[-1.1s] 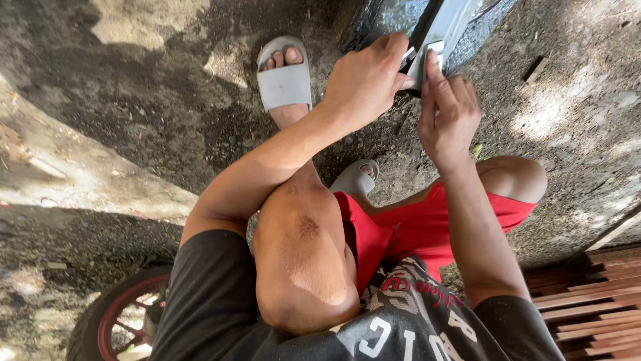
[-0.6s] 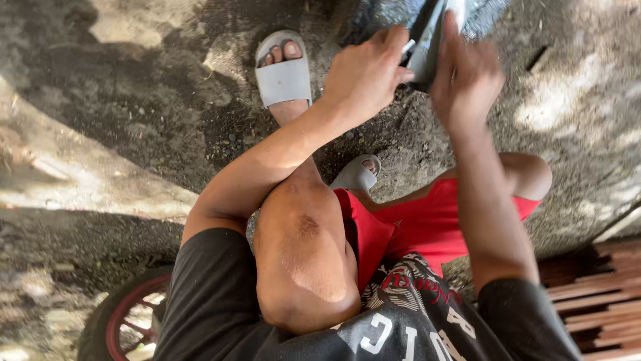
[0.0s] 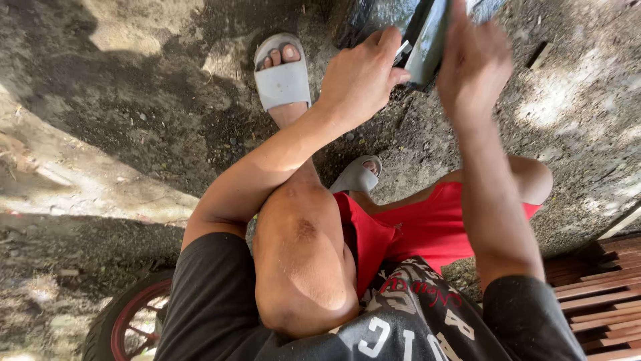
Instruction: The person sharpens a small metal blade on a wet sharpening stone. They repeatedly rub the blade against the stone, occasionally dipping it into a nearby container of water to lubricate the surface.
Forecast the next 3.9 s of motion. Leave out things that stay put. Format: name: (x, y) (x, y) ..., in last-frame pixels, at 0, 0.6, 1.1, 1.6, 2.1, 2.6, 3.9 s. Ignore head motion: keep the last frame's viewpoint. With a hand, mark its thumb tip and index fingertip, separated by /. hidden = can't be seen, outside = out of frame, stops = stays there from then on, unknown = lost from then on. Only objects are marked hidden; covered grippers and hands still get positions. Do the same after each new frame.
small flat silvery blade: (450, 14) (449, 18) (454, 12) (462, 4) (432, 51) (436, 34) hidden
right hand: (452, 39)/(444, 21) (447, 53)/(443, 33) (447, 50)/(447, 24) (450, 41)/(444, 21) (439, 63)/(437, 39) (441, 56)/(437, 35) (471, 9)/(464, 8)

